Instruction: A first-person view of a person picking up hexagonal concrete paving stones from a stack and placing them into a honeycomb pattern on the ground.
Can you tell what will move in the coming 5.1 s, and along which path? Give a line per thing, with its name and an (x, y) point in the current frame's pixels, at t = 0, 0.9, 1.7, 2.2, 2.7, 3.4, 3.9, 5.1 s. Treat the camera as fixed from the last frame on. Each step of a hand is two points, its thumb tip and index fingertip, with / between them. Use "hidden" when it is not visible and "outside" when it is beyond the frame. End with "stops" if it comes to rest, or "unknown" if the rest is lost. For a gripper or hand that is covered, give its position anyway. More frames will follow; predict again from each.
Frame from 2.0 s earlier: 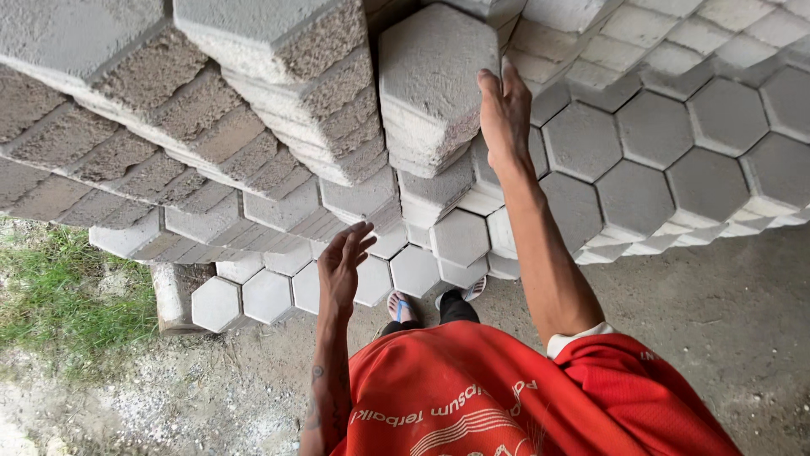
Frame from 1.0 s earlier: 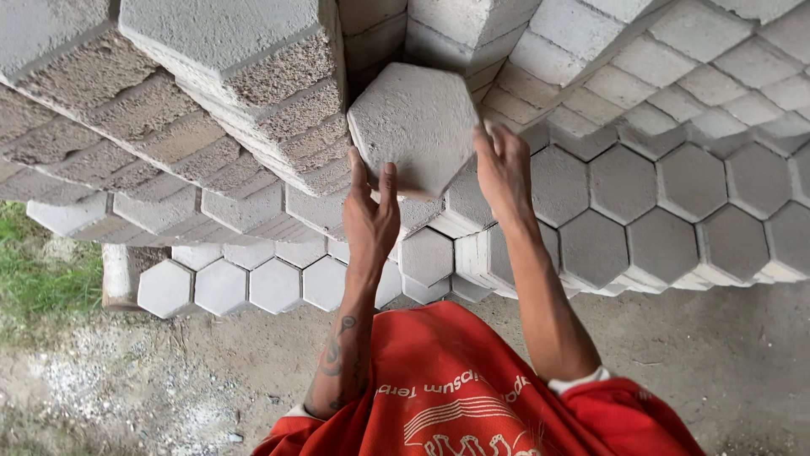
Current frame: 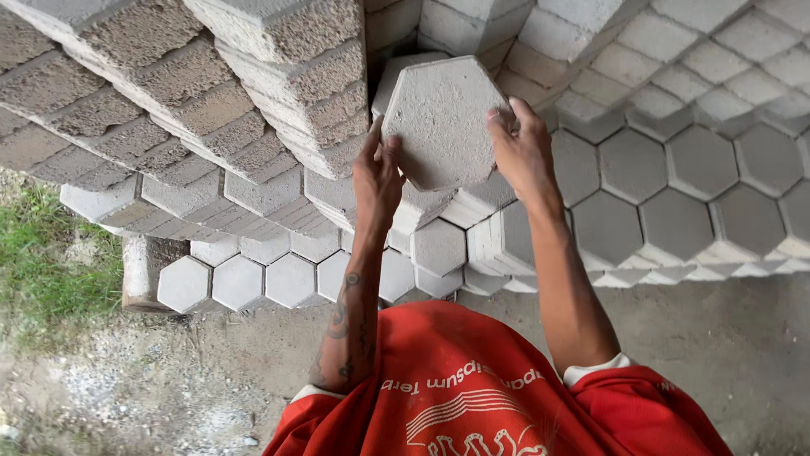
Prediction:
gray hexagonal paving stone: (445, 123) (449, 251) (452, 234) (455, 230) (454, 234) (440, 235) stops
gray hexagonal paving stone: (391, 76) (391, 76) (391, 76) (391, 76) (391, 76) (391, 76) (391, 76) (427, 138)
left hand: (396, 132)/(382, 113) (427, 250)/(421, 245) (422, 245)/(421, 242) (421, 240)/(426, 243) (425, 237)/(421, 236) (381, 277)/(387, 283) (391, 150)/(376, 137) (382, 165)/(370, 146)
right hand: (501, 116)/(506, 103) (462, 267)/(470, 268) (463, 251)/(465, 254) (467, 255)/(467, 253) (466, 258)/(466, 258) (434, 274)/(433, 277) (478, 100)/(486, 89) (464, 154)/(475, 131)

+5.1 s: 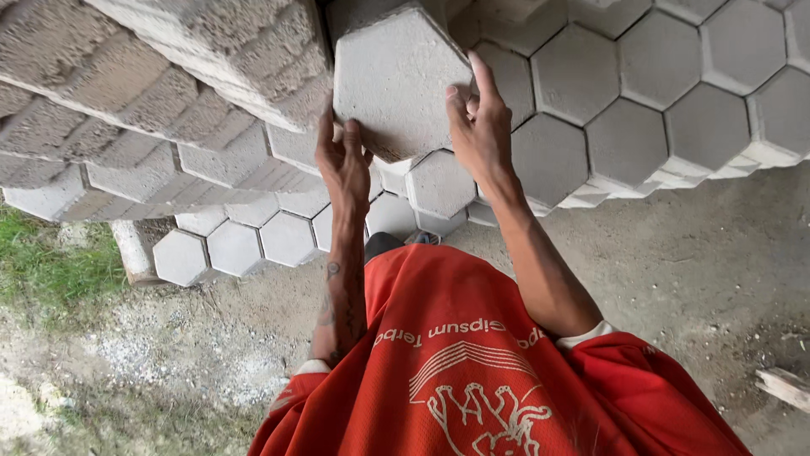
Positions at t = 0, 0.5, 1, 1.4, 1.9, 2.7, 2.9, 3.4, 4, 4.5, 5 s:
gray hexagonal paving stone: (400, 85) (456, 202) (449, 194) (449, 183) (447, 181) (453, 176) stops
gray hexagonal paving stone: hidden (398, 52) (398, 52) (398, 52) (398, 52) (398, 52) (398, 52) (393, 69) (405, 78) (451, 178) (464, 206)
left hand: (351, 121)/(333, 95) (422, 195)/(415, 180) (429, 184)/(422, 173) (425, 188)/(422, 193) (421, 183)/(419, 180) (398, 175)/(401, 169) (381, 141)/(385, 129) (365, 106)/(349, 100) (360, 111)/(358, 100) (409, 170)/(394, 153) (444, 188)/(437, 180)
right hand: (454, 91)/(466, 55) (484, 209)/(500, 198) (473, 203)/(487, 198) (467, 201)/(471, 205) (471, 194)/(477, 200) (463, 104)/(468, 101) (448, 47)/(457, 37) (435, 129)/(437, 122) (444, 45)/(454, 25) (486, 181)/(504, 161) (490, 218)/(503, 214)

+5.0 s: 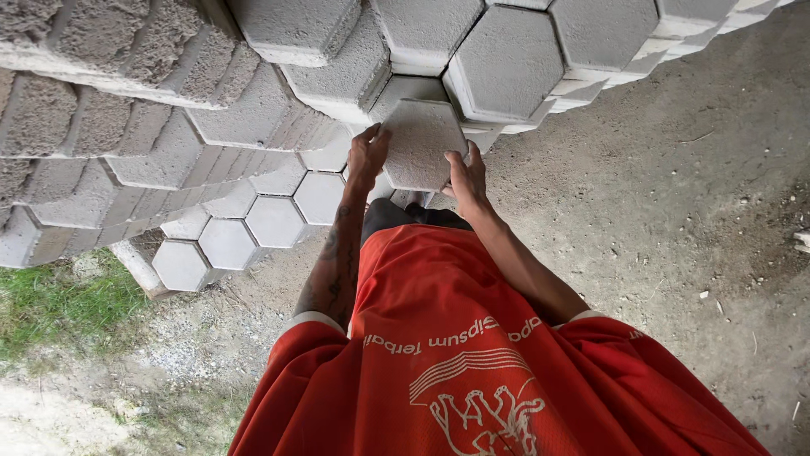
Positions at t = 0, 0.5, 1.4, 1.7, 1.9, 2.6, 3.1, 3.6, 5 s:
gray hexagonal paving stone: (421, 144) (417, 141) (415, 117) (413, 112) (408, 120) (408, 120) (408, 120) (408, 120) hidden
gray hexagonal paving stone: (294, 18) (294, 18) (294, 18) (294, 18) (294, 18) (306, 16) (316, 33) (331, 51) (417, 108)
left hand: (391, 130)/(384, 122) (390, 160)/(393, 164) (379, 133)/(382, 136) (377, 128)/(379, 130) (363, 128)/(365, 129) (261, 73)/(259, 76) (281, 78)/(281, 82) (289, 78)/(294, 87) (373, 121)/(374, 131)
right hand: (449, 150)/(467, 142) (444, 159)/(447, 159) (451, 131)/(447, 137) (446, 130)/(450, 141) (417, 86)/(424, 101) (328, 44)/(357, 44) outside (335, 17)/outside (461, 124)/(456, 129)

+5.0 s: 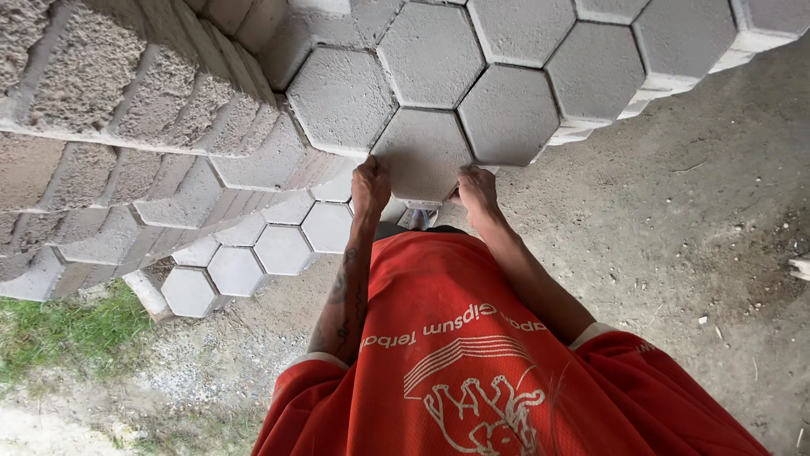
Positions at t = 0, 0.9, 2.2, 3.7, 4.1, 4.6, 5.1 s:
gray hexagonal paving stone: outside outside outside outside outside (197, 243) (341, 253)
left hand: (382, 169)/(382, 178) (382, 187)/(386, 196) outside outside outside (95, 320)/(65, 270) (316, 253)/(309, 239)
right hand: (463, 169)/(458, 173) (460, 178)/(466, 176) outside/(27, 96) outside outside (259, 280)/(277, 233) (368, 251)/(378, 245)

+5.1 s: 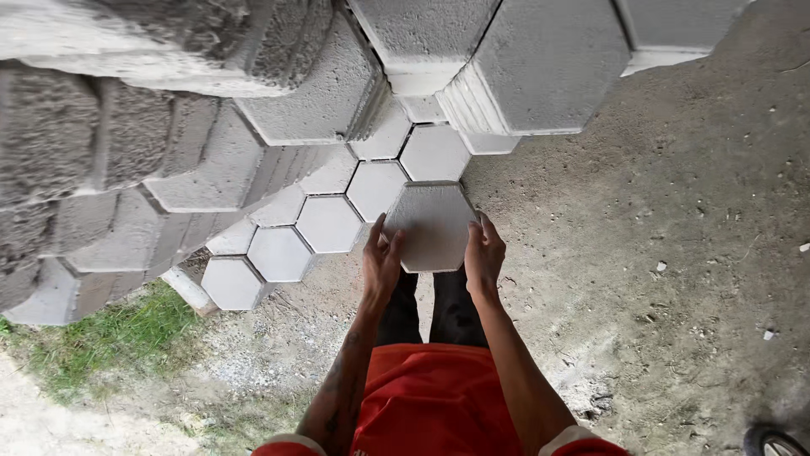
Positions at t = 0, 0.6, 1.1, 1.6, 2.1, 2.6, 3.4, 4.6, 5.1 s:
gray hexagonal paving stone: (430, 227) (415, 145) (413, 147) (411, 139) (413, 127) stops
left hand: (402, 231)/(385, 214) (397, 149)/(380, 137) (386, 163)/(390, 161) (384, 155)/(386, 156) (382, 167)/(381, 162) (332, 238)/(334, 215) (279, 262)/(285, 241) unknown
right hand: (469, 221)/(476, 210) (445, 142)/(451, 133) (441, 151)/(441, 152) (444, 146)/(436, 146) (429, 155)/(443, 147) (350, 178)/(338, 147) (374, 257)/(361, 254) unknown

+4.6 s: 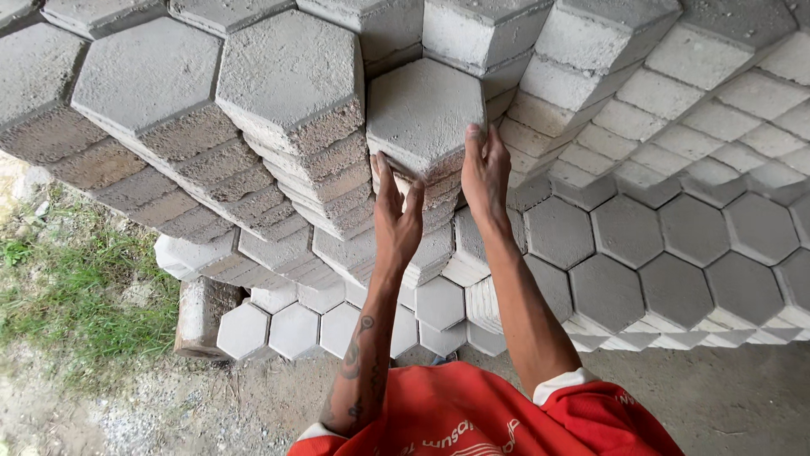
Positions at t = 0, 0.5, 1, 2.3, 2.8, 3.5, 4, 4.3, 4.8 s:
gray hexagonal paving stone: (425, 114) (432, 153) (429, 155) (443, 324) (449, 312) (448, 299) stops
left hand: (418, 177)/(378, 153) (401, 168)/(368, 156) (398, 179)/(389, 207) (420, 320)/(409, 305) (436, 305)/(430, 294) (426, 301)/(428, 304) (428, 299)/(420, 298) (407, 328)/(403, 332) (376, 308)/(378, 307)
right hand: (473, 124)/(481, 121) (474, 203)/(486, 192) (454, 114)/(465, 106) (465, 343)/(480, 338) (464, 322)/(474, 322) (461, 319)/(463, 318) (462, 313)/(465, 317) (453, 331)/(457, 337) (425, 306)/(430, 307)

